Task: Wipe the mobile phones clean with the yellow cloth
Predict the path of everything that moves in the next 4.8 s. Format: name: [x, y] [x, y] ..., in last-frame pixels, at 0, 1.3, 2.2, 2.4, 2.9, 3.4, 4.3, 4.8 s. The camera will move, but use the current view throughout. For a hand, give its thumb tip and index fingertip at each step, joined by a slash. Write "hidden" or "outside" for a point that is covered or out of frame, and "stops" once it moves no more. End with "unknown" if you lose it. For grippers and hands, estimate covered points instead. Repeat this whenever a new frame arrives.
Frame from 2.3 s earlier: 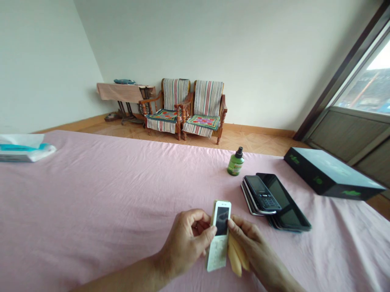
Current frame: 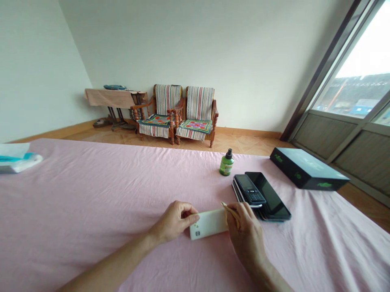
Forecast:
white keypad phone: [211, 223] [211, 225] [202, 218] [207, 224] [210, 221] [209, 232] [206, 235] [206, 234]
yellow cloth: [232, 216] [232, 221] [214, 251] [222, 245] [222, 232] [221, 218] hidden hidden
left hand: [202, 217]/[200, 224] [204, 215]/[199, 223] [193, 198]/[193, 195] [201, 205]/[201, 201] [205, 220]/[205, 202] [204, 214]/[202, 205] [205, 215]/[204, 207] [202, 213]/[205, 208]
right hand: [230, 212]/[226, 212] [230, 216]/[227, 217] [208, 250]/[204, 253] [212, 244]/[212, 248] [218, 235]/[214, 238] [219, 218]/[213, 222] [207, 217]/[198, 218] [209, 226]/[193, 218]

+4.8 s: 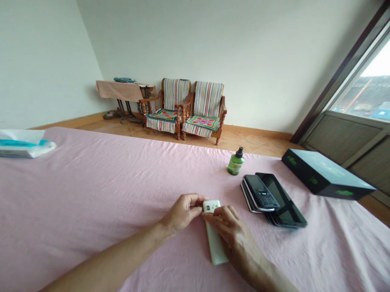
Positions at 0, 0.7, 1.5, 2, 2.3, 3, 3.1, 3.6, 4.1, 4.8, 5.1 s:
white keypad phone: [214, 234] [218, 235] [210, 243] [229, 238] [243, 237] [262, 181] [261, 182] [262, 184] [250, 191] [178, 198] [158, 188]
yellow cloth: hidden [217, 206] [249, 251] [262, 262] [262, 262] [262, 262] [262, 262] [262, 262] [262, 262] [262, 262] [250, 246]
left hand: [211, 212]/[213, 207] [212, 209]/[210, 203] [207, 213]/[205, 210] [203, 201]/[205, 199] [215, 209]/[214, 206] [214, 212]/[210, 209] [214, 213]/[210, 210] [215, 214]/[211, 211] [222, 218]/[222, 206] [186, 194]/[183, 192] [162, 192]/[162, 184]
right hand: [217, 226]/[201, 216] [224, 204]/[210, 199] [237, 225]/[230, 215] [237, 244]/[209, 217] [238, 241]/[225, 219] [257, 187]/[268, 178] [256, 187]/[268, 179] [256, 188]/[270, 179] [248, 198]/[258, 172] [235, 227]/[229, 217] [242, 224]/[236, 226]

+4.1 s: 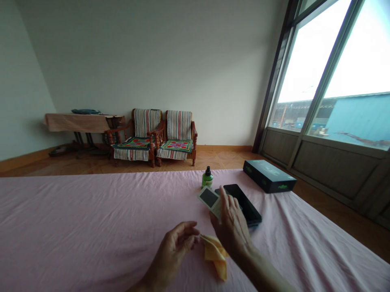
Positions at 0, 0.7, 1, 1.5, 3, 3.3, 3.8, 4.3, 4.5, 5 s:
white keypad phone: [213, 203] [154, 227] [133, 225] [132, 226] [124, 232] [124, 232] hidden hidden hidden hidden
yellow cloth: [214, 255] [214, 255] [215, 248] [214, 245] [229, 257] [226, 259] [214, 256] stops
black keypad phone: [228, 202] [228, 202] [228, 202] [228, 202] [213, 198] [190, 205] [130, 226] stops
left hand: [195, 235]/[197, 225] [162, 223]/[159, 223] [137, 231]/[136, 221] [138, 231]/[137, 211] [221, 209]/[210, 186] [196, 219]/[189, 192] [125, 240]/[133, 210] [120, 243]/[131, 212] [121, 242]/[132, 213] [127, 235]/[125, 214]
right hand: [217, 211]/[219, 186] [211, 243]/[205, 235] [218, 238]/[214, 243] [217, 242]/[208, 236] [225, 236]/[224, 243] [217, 234]/[214, 246] [217, 235]/[213, 235] [217, 238]/[212, 243] stops

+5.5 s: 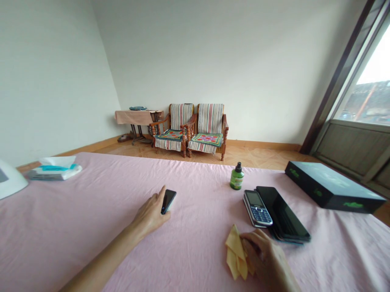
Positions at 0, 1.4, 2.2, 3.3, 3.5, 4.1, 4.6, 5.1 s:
black keypad phone: [168, 201] [186, 201] [188, 200] hidden hidden hidden hidden hidden
blue and silver keypad phone: [258, 208] [258, 208] [259, 207] [202, 191] [187, 196] [187, 200] stops
left hand: [167, 210]/[165, 186] [188, 209]/[184, 186] [276, 223]/[262, 194] [203, 204]/[202, 179] [187, 206]/[188, 184] [181, 190]/[185, 186] [184, 193]/[186, 189] [176, 193]/[181, 190]
right hand: [244, 239]/[238, 244] [242, 239]/[236, 244] [280, 221]/[272, 219] [264, 229]/[258, 224] [257, 230]/[251, 225] [196, 199]/[194, 192] [194, 206]/[195, 196] [254, 219]/[256, 216]

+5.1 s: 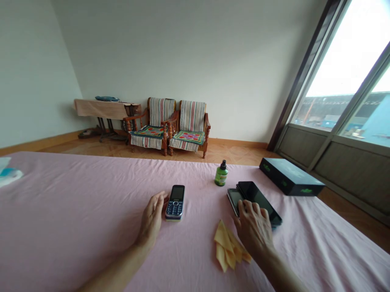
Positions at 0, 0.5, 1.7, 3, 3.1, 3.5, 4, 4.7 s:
gray touchscreen phone: [235, 200] [229, 207] [177, 200] [176, 199] [176, 199] [176, 199] hidden hidden
small black and silver keypad phone: hidden hidden [236, 207] [226, 205] [225, 205] [182, 189] [171, 194] [172, 196]
left hand: [162, 196]/[166, 193] [165, 197]/[171, 194] [167, 198]/[174, 190] [167, 197]/[172, 189] [166, 198]/[172, 188] [165, 198]/[172, 187] [169, 199]/[174, 188] [169, 199]/[173, 188]
right hand: [239, 213]/[240, 210] [234, 216]/[236, 208] [182, 201]/[183, 202] [228, 213]/[230, 207] [225, 211]/[227, 204] [183, 192]/[187, 187] [184, 189]/[182, 186] [179, 210]/[178, 193]

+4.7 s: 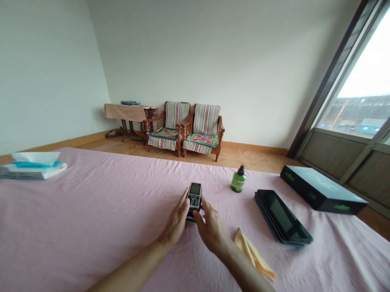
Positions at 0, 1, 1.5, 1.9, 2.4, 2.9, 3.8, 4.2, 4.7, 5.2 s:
black smartphone: [283, 215] [277, 209] [221, 201] [216, 215] [211, 215] [206, 218] [206, 218] [206, 218] [206, 218] hidden
dark smartphone with patterned back: hidden hidden [283, 216] [283, 216] [283, 216] [283, 216] [276, 211] [276, 212] [223, 202] [207, 215]
left hand: [189, 200]/[191, 189] [183, 196]/[187, 189] [183, 195]/[189, 189] [185, 196]/[190, 190] [184, 195]/[188, 189] [181, 195]/[185, 189] [182, 194]/[186, 191] [183, 194]/[187, 192] [186, 195]/[190, 191] [186, 196]/[191, 192]
right hand: [197, 211]/[196, 195] [274, 213]/[296, 201] [219, 211]/[231, 189] [221, 216]/[227, 198] [218, 221]/[219, 200] [230, 218]/[229, 203] [276, 219]/[294, 206] [278, 219]/[296, 205] [224, 212]/[234, 195] [213, 221]/[220, 202]

